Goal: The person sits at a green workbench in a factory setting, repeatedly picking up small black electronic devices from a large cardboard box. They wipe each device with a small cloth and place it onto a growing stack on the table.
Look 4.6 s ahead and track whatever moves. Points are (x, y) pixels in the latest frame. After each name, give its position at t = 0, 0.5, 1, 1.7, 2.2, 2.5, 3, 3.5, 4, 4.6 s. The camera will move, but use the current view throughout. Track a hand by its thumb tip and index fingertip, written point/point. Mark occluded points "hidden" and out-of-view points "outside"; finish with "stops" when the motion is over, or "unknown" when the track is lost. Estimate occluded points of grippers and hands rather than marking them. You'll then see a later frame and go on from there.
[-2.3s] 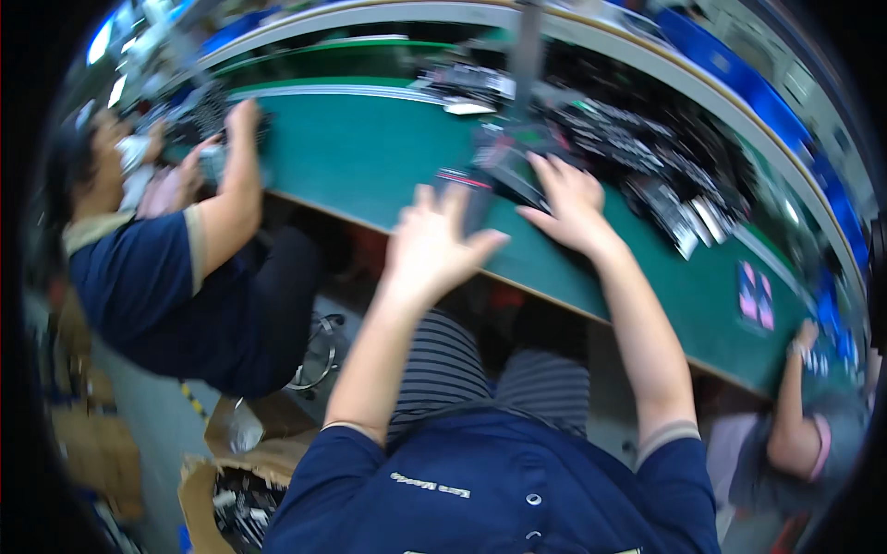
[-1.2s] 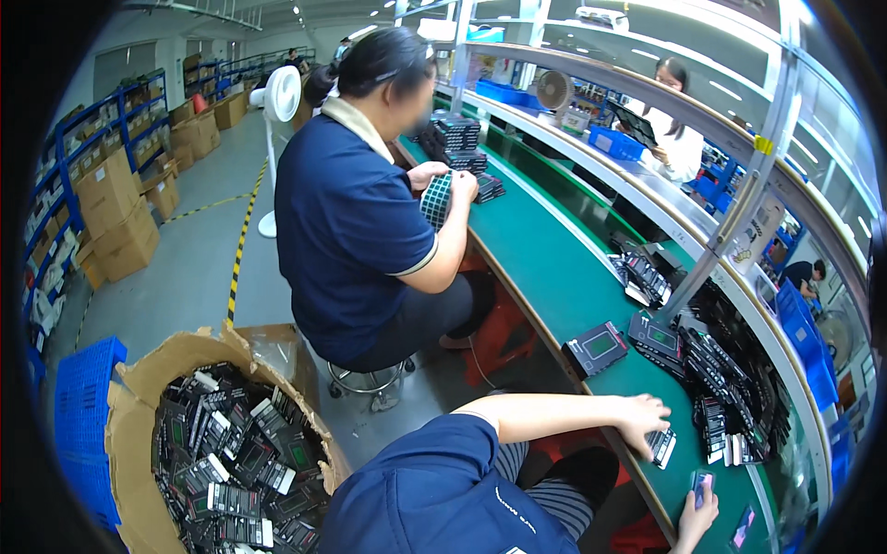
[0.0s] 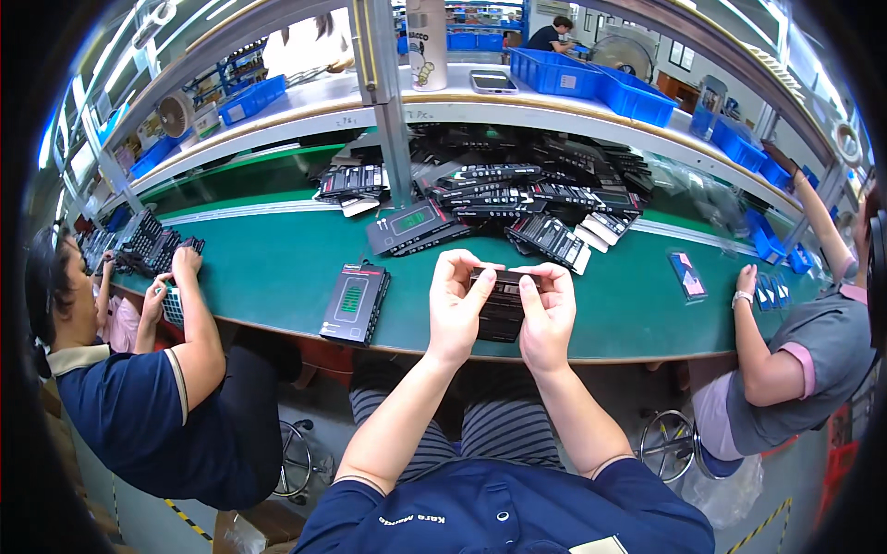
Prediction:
black retail box with window: (500, 302) (457, 308) (345, 292) (345, 292) (345, 292) (345, 292) (345, 292) (345, 292) (345, 292) hidden
black retail box with window: (547, 240) (547, 240) (501, 305) (516, 324) (512, 284) (501, 294) (498, 308) (429, 295) (345, 289) (331, 277)
bagged blue and pink item: (686, 274) (686, 274) (686, 274) (585, 309) hidden hidden hidden hidden hidden hidden
left hand: (493, 275)/(477, 262) (435, 300)/(408, 264) (459, 324)/(452, 283) (524, 359)/(513, 303) (531, 322)/(499, 257) (524, 313)/(478, 274) (494, 281)/(478, 276) (418, 303)/(393, 261) (367, 330)/(333, 297) (345, 313)/(316, 289)
right hand: (523, 281)/(527, 273) (469, 352)/(484, 346) (545, 330)/(539, 298) (580, 339)/(588, 317) (567, 299)/(566, 261) (528, 289)/(514, 275) (530, 289)/(536, 277) (469, 354)/(488, 354) (497, 326)/(506, 325) (506, 326)/(515, 325)

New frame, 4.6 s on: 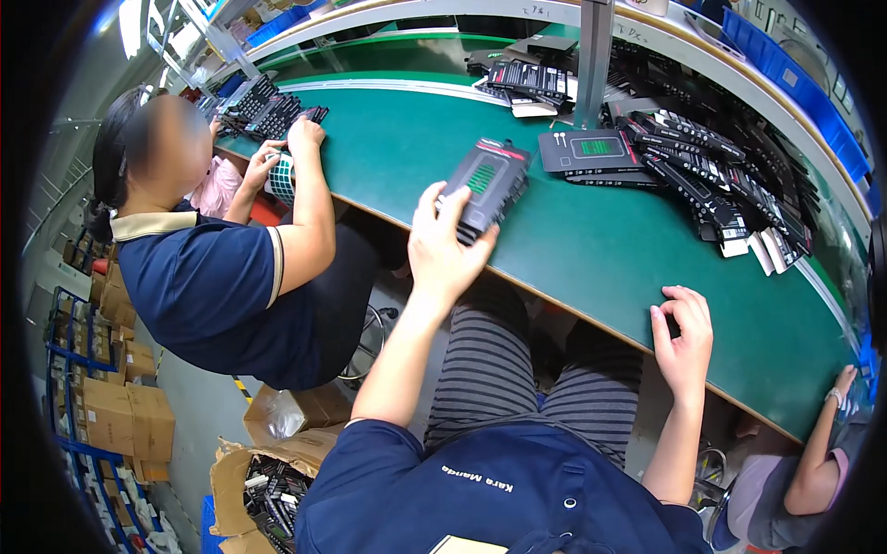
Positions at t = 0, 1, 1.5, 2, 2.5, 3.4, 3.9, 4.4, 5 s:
black retail box with window: (484, 183) (389, 118) stops
left hand: (488, 228)/(461, 190) (404, 152)/(339, 148) (408, 164)/(360, 159) (419, 228)/(376, 207) (324, 452)/(287, 447) outside outside outside outside
right hand: (657, 311)/(666, 315) (668, 305)/(674, 310) (667, 302)/(673, 305) (657, 302)/(665, 289) (555, 285)/(556, 243) (467, 229)/(471, 179) (468, 228)/(469, 177) (469, 231)/(469, 179) (469, 237)/(466, 188)

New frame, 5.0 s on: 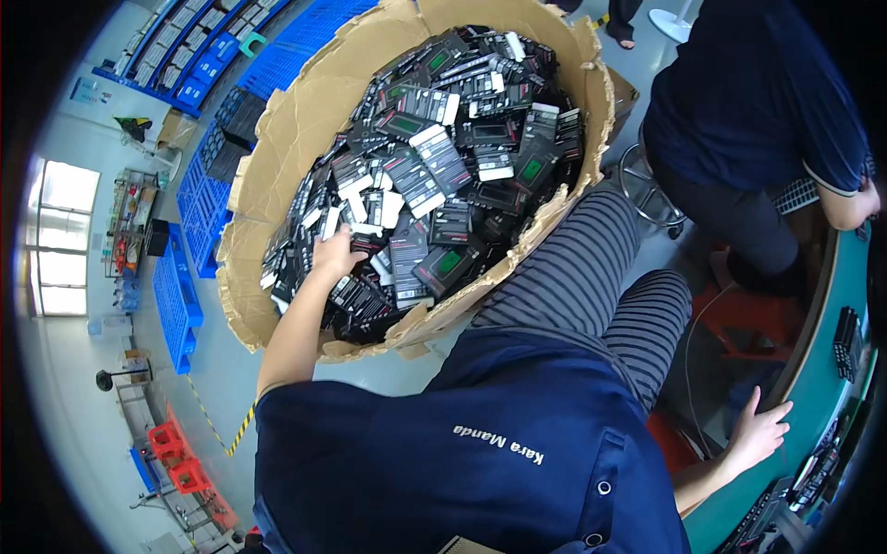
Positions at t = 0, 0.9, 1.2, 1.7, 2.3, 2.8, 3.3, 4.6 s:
bunch of flat black boxes: (358, 233) (412, 238) (413, 238) (413, 235) (413, 227) (427, 207) (734, 91) (724, 553)
left hand: (363, 258)/(346, 229) (428, 258)/(423, 214) (441, 256)/(441, 218) (444, 249)/(432, 228) (453, 239)/(444, 233) (441, 227)/(449, 177) (694, 180)/(761, 10) (685, 547)/outside
right hand: (763, 389)/(794, 401) (747, 394)/(787, 408) (746, 394)/(785, 409) (745, 387)/(785, 401) (748, 380)/(784, 401) (749, 365)/(782, 387) (756, 373)/(785, 387) outside

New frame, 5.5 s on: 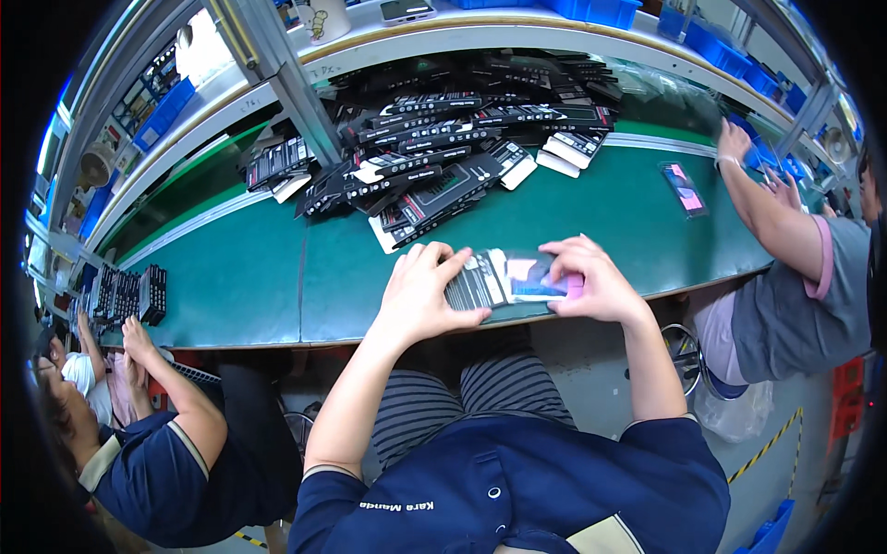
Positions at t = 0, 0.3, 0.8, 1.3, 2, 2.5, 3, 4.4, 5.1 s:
black retail box with window: (468, 281) (478, 287) (439, 275) (424, 293) (305, 294) (305, 294) (305, 294) (305, 294) (316, 273)
black retail box with window: (450, 188) (450, 188) (450, 188) (450, 188) (455, 253) (474, 273) (481, 292) (423, 283) (299, 277)
bagged blue and pink item: (683, 188) (683, 188) (683, 188) (683, 188) (683, 188) (591, 229) hidden hidden hidden
left hand: (481, 317)/(467, 255) (481, 318)/(469, 251) (422, 250)/(396, 235) (386, 279)/(376, 251) (464, 324)/(446, 267) (472, 304)/(459, 249) (480, 317)/(470, 248) (358, 275)/(355, 249) (333, 287)/(285, 257)
right hand: (561, 299)/(562, 277) (518, 289)/(499, 249) (455, 261)/(447, 248) (424, 336)/(442, 334) (504, 263)/(505, 235) (585, 251)/(608, 242) (514, 298)/(489, 262) (430, 323)/(442, 330) (466, 282)/(479, 290)

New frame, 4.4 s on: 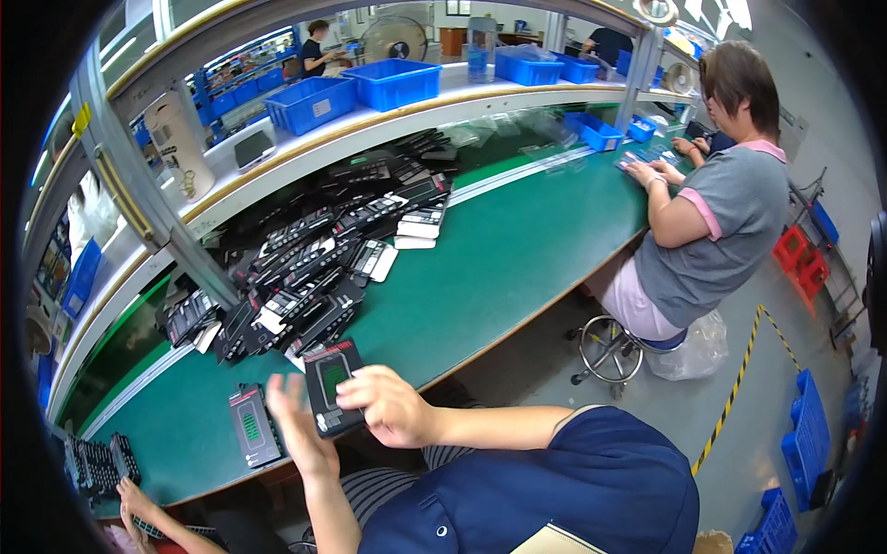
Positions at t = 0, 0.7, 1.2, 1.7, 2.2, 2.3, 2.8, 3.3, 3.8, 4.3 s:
black retail box with window: (254, 425) (256, 406) (219, 408) (216, 424) (216, 424) (216, 424) (216, 424) (216, 424) (216, 424) hidden
black retail box with window: (335, 386) (243, 414) (207, 408) (200, 426) (200, 426) (200, 426) (200, 426) (200, 426) (200, 426) hidden
black retail box with window: (327, 316) (327, 316) (330, 315) (379, 357) (315, 362) (383, 347) (415, 371) (359, 361) (360, 363) (205, 417)
bagged blue and pink item: hidden hidden (507, 233) (507, 233) (458, 283) (448, 301) (445, 351) hidden hidden hidden
left hand: (287, 396)/(278, 376) (274, 413)/(226, 398) (226, 406)/(189, 389) (408, 410)/(386, 369) (337, 379)/(314, 356) (371, 379)/(354, 354) (423, 396)/(395, 347) (369, 346)/(333, 346) (344, 343)/(326, 344) (208, 423)/(181, 406)
right hand: (357, 415)/(367, 418) (376, 373)/(389, 375) (369, 298)/(351, 288) (469, 274)/(467, 269) (468, 300)/(477, 283) (463, 319)/(473, 302) (473, 363)/(451, 348) (378, 334)/(361, 326) (364, 360)/(373, 329) (342, 413)/(336, 384)

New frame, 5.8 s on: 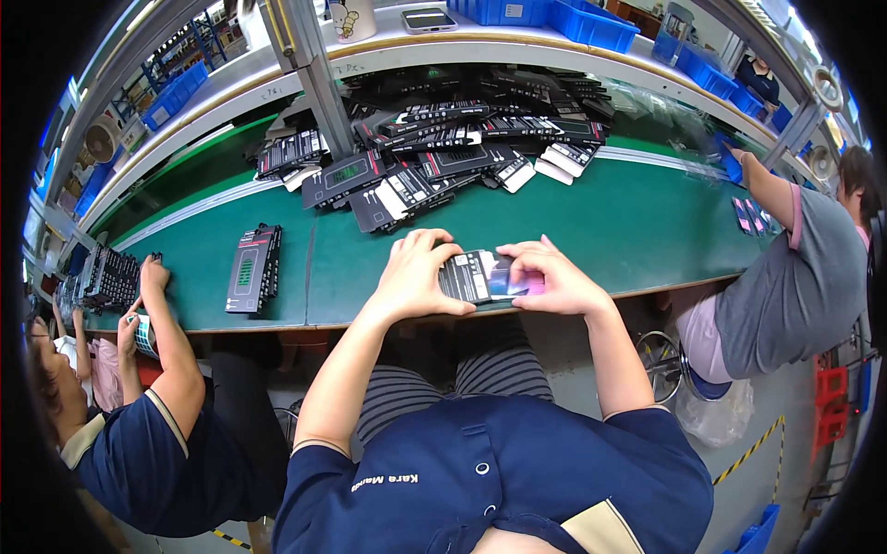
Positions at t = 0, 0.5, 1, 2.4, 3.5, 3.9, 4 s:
black retail box with window: (464, 277) (461, 248) (461, 256) (250, 253) (255, 250) (240, 249) (244, 243)
left hand: (465, 306)/(456, 250) (479, 254)/(436, 223) (444, 227)/(433, 225) (272, 261)/(229, 235) (274, 275)/(234, 226) (258, 270)/(220, 224) (266, 255)/(228, 218)
right hand: (526, 300)/(517, 278) (485, 231)/(464, 215) (483, 233)/(491, 223) (433, 303)/(444, 301) (432, 302)/(443, 303) (430, 271)/(432, 260) (430, 237)/(423, 223)

